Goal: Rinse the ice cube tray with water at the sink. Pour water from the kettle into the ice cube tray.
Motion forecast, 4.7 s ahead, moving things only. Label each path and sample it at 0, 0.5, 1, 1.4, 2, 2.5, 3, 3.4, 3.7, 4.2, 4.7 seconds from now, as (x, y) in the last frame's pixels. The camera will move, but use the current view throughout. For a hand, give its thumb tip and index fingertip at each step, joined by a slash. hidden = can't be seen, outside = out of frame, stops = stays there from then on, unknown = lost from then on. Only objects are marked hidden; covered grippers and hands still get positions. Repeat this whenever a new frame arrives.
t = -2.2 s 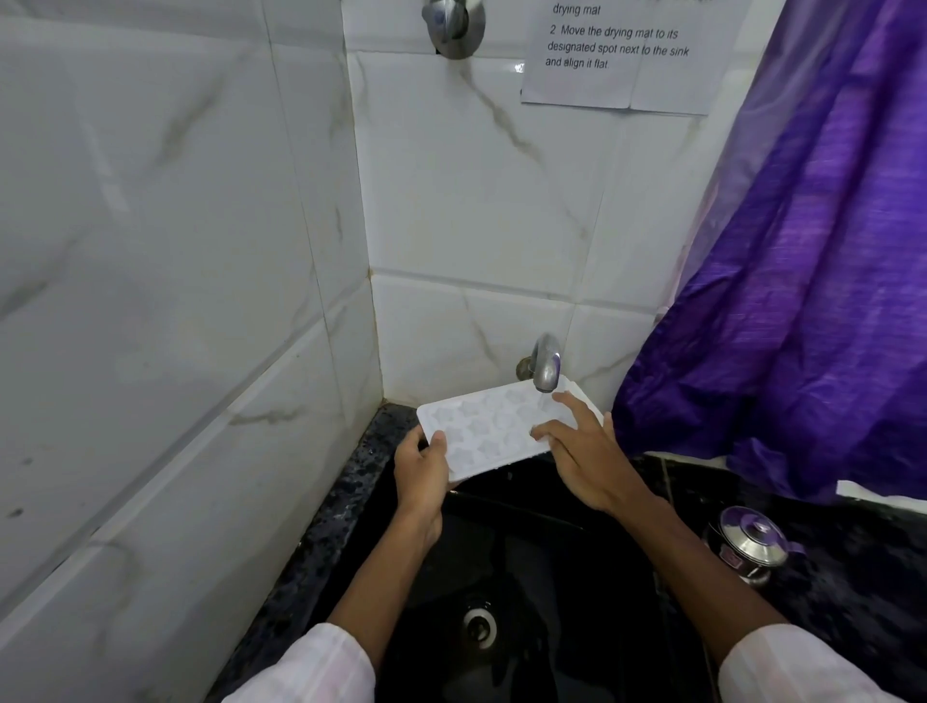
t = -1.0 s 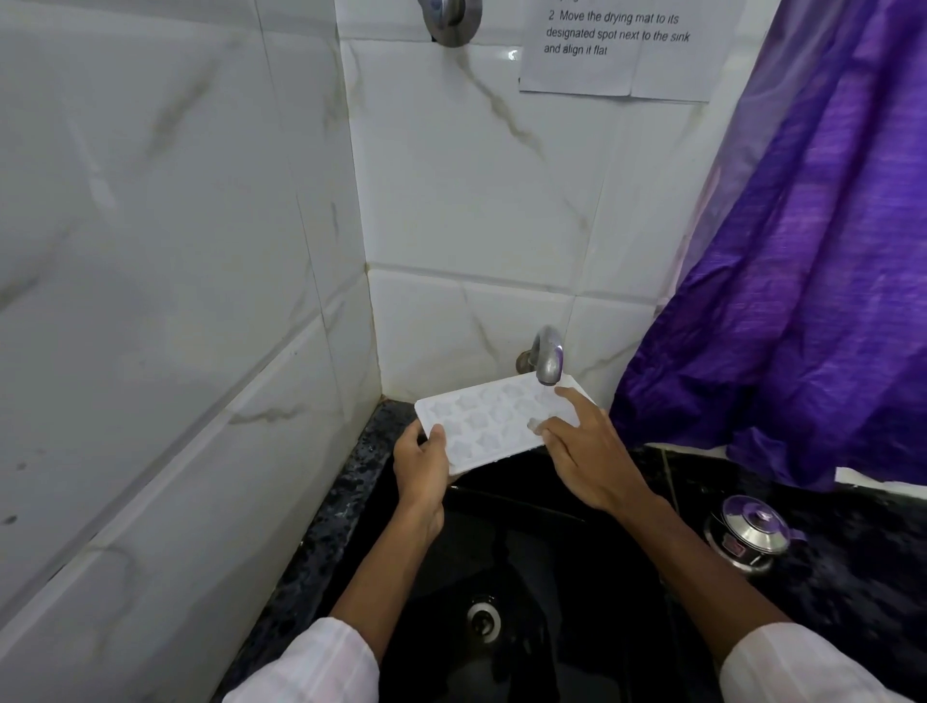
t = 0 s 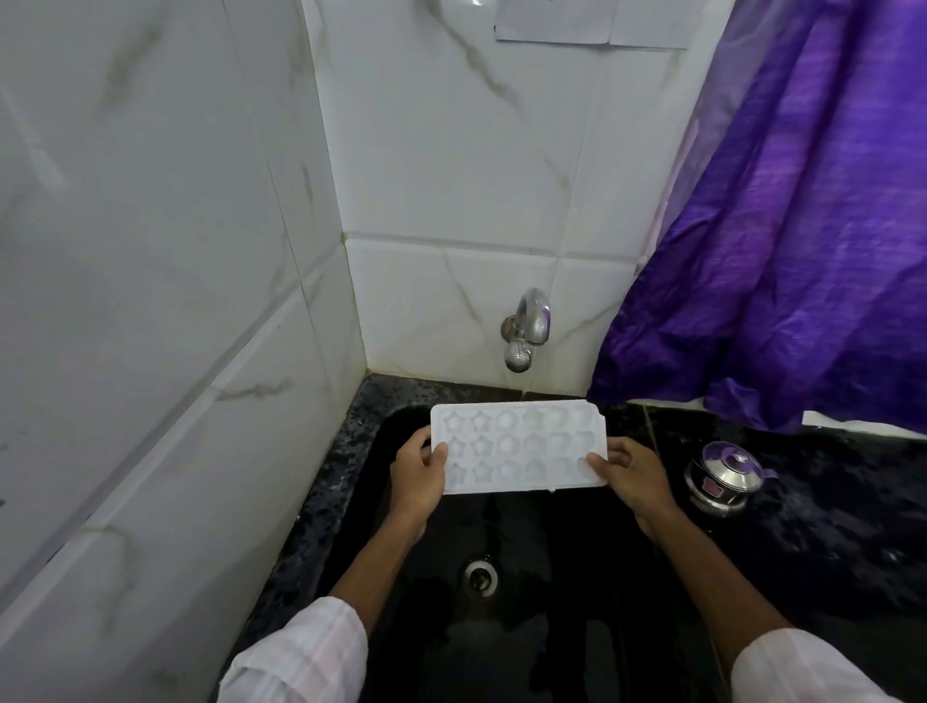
white ice cube tray: (519, 446) (528, 428) (502, 462) (487, 459) (482, 467) (517, 504) (532, 517) (563, 553) (686, 573) (773, 593) (778, 600)
left hand: (440, 443)/(444, 427) (445, 433)/(446, 423) (430, 448)/(433, 441) (404, 457)/(411, 445) (401, 468)/(402, 461) (432, 491)/(434, 488) (440, 516)/(444, 504) (482, 545)/(478, 520) (603, 554)/(596, 534) (691, 587)/(682, 561) (693, 589)/(673, 561)
right hand: (588, 456)/(594, 447) (605, 441)/(612, 440) (589, 386)/(583, 385) (522, 350)/(515, 354) (572, 425)/(541, 435) (595, 515)/(593, 506) (619, 537)/(616, 517) (655, 567)/(649, 559) (791, 584)/(800, 576) (890, 610)/(887, 594) (899, 616)/(898, 595)

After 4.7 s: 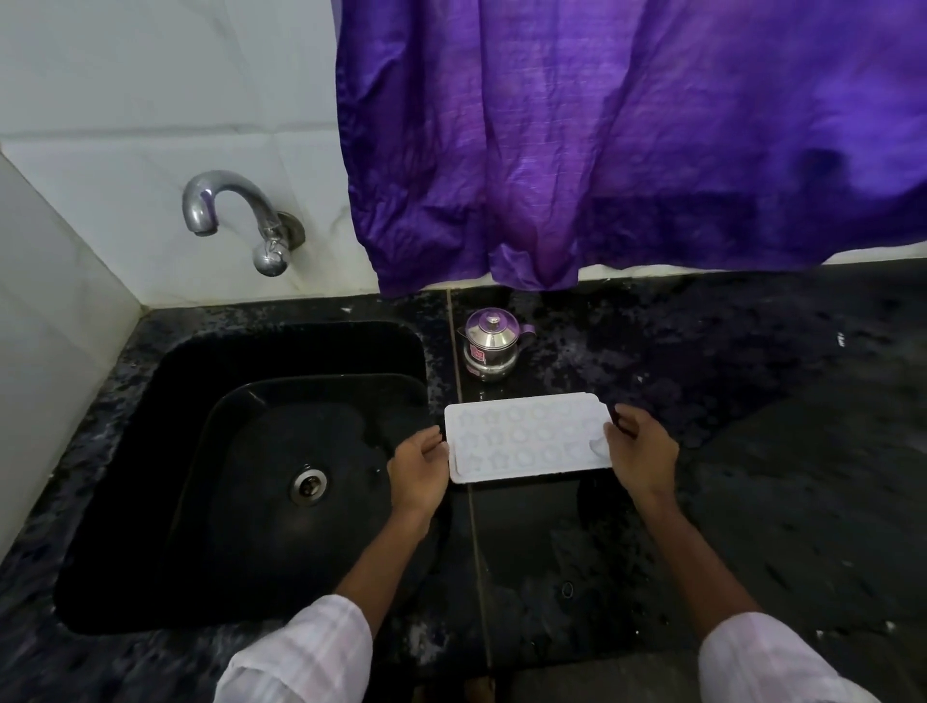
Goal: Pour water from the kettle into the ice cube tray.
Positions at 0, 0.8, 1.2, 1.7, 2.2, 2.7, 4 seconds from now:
small steel kettle: (491, 344) (491, 344) (496, 339) (495, 338) (516, 346) (518, 373) (506, 381)
left hand: (441, 447)/(434, 427) (460, 372)/(475, 365) (441, 385)/(454, 378) (406, 435)/(417, 423) (413, 465)/(415, 454) (437, 446)/(437, 433) (442, 456)/(437, 437)
right hand: (610, 426)/(618, 409) (553, 346)/(551, 326) (523, 321)/(522, 331) (505, 318)/(535, 341) (520, 317)/(563, 332) (512, 347)/(564, 359) (492, 361)/(545, 369)

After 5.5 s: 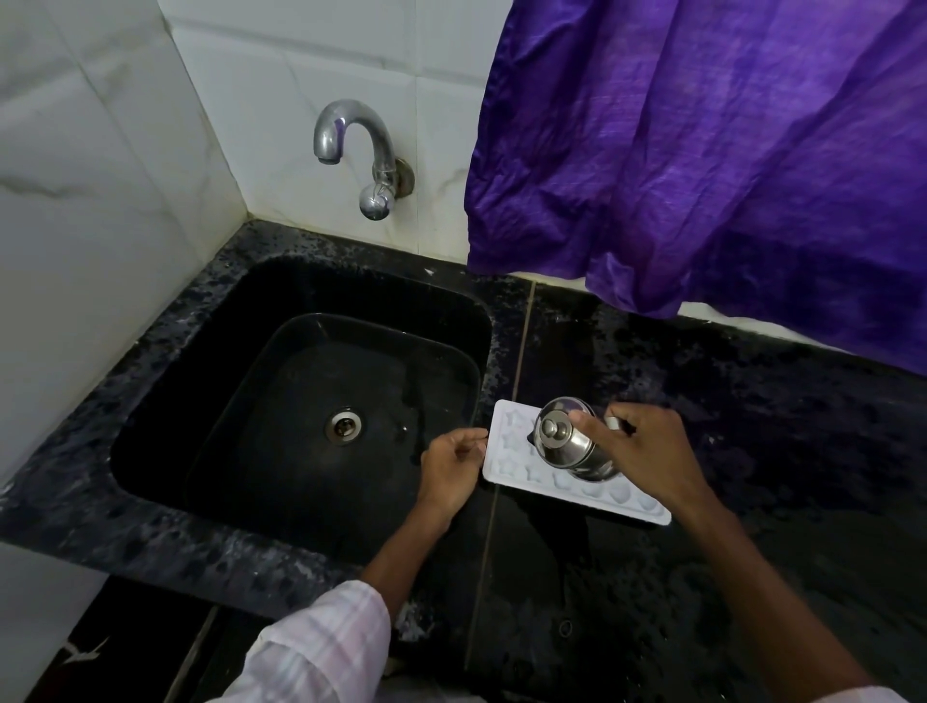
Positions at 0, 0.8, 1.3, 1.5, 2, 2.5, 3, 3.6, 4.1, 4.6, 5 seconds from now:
small steel kettle: (575, 438) (578, 452) (603, 462) (605, 463) (611, 461) (613, 441) (614, 436) (616, 420) (614, 412) (633, 418) (647, 423)
right hand: (574, 415)/(634, 443) (576, 430)/(635, 461) (599, 441)/(663, 474) (603, 442)/(667, 475) (610, 439)/(672, 476) (611, 417)/(669, 452) (609, 414)/(667, 446) (613, 397)/(669, 429) (608, 390)/(663, 420) (628, 398)/(685, 429) (642, 400)/(698, 434)

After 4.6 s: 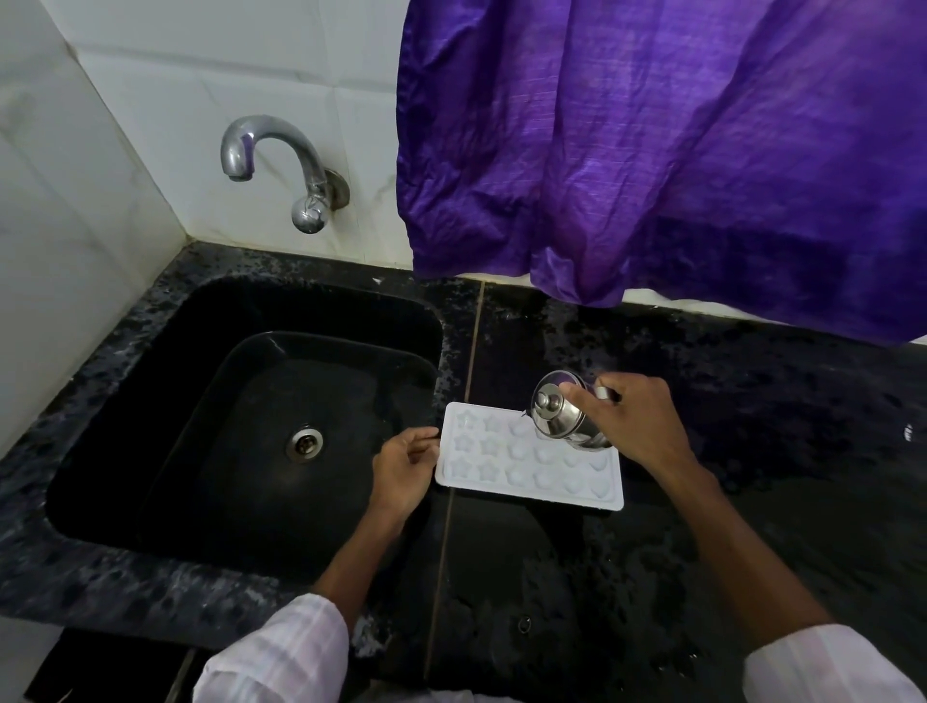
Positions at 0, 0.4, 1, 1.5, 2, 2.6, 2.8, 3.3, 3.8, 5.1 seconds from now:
small steel kettle: (571, 409) (583, 412) (580, 408) (581, 415) (584, 432) (586, 438) (585, 443) (581, 459) (583, 464) (614, 467)
right hand: (565, 389)/(619, 415) (578, 390)/(631, 419) (575, 386)/(628, 414) (576, 393)/(630, 421) (578, 413)/(637, 440) (579, 420)/(637, 447) (579, 424)/(637, 452) (573, 441)/(635, 466) (574, 446)/(635, 475) (607, 450)/(671, 482)

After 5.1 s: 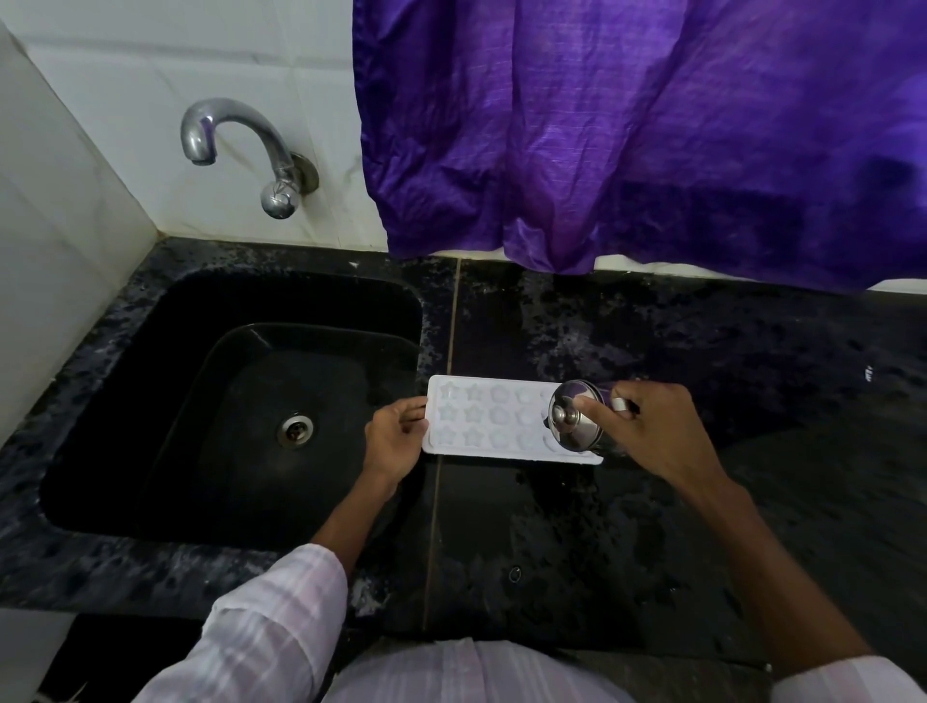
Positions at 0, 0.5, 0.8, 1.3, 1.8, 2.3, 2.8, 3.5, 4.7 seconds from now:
small steel kettle: (587, 417) (587, 409) (585, 401) (584, 396) (581, 383) (579, 378) (584, 378) (612, 379) (605, 403)
right hand: (579, 403)/(639, 425) (579, 394)/(636, 416) (575, 382)/(629, 405) (575, 376)/(626, 401) (572, 362)/(626, 387) (568, 353)/(616, 377) (576, 353)/(625, 377) (606, 356)/(653, 385) (594, 385)/(645, 407)

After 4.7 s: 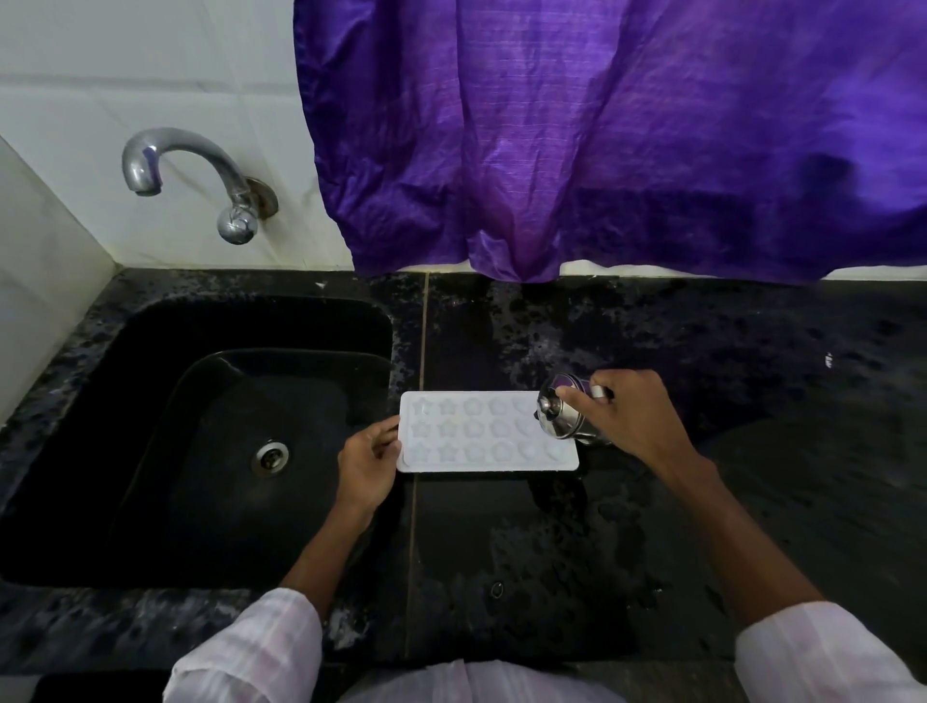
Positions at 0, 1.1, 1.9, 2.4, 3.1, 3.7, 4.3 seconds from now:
small steel kettle: (574, 409) (577, 436) (604, 433) (609, 427) (606, 408) (602, 397) (598, 383)
right hand: (562, 391)/(612, 410) (566, 420)/(619, 441) (592, 419)/(648, 442) (598, 414)/(654, 435) (595, 393)/(648, 413) (590, 385)/(643, 402) (585, 371)/(630, 385)

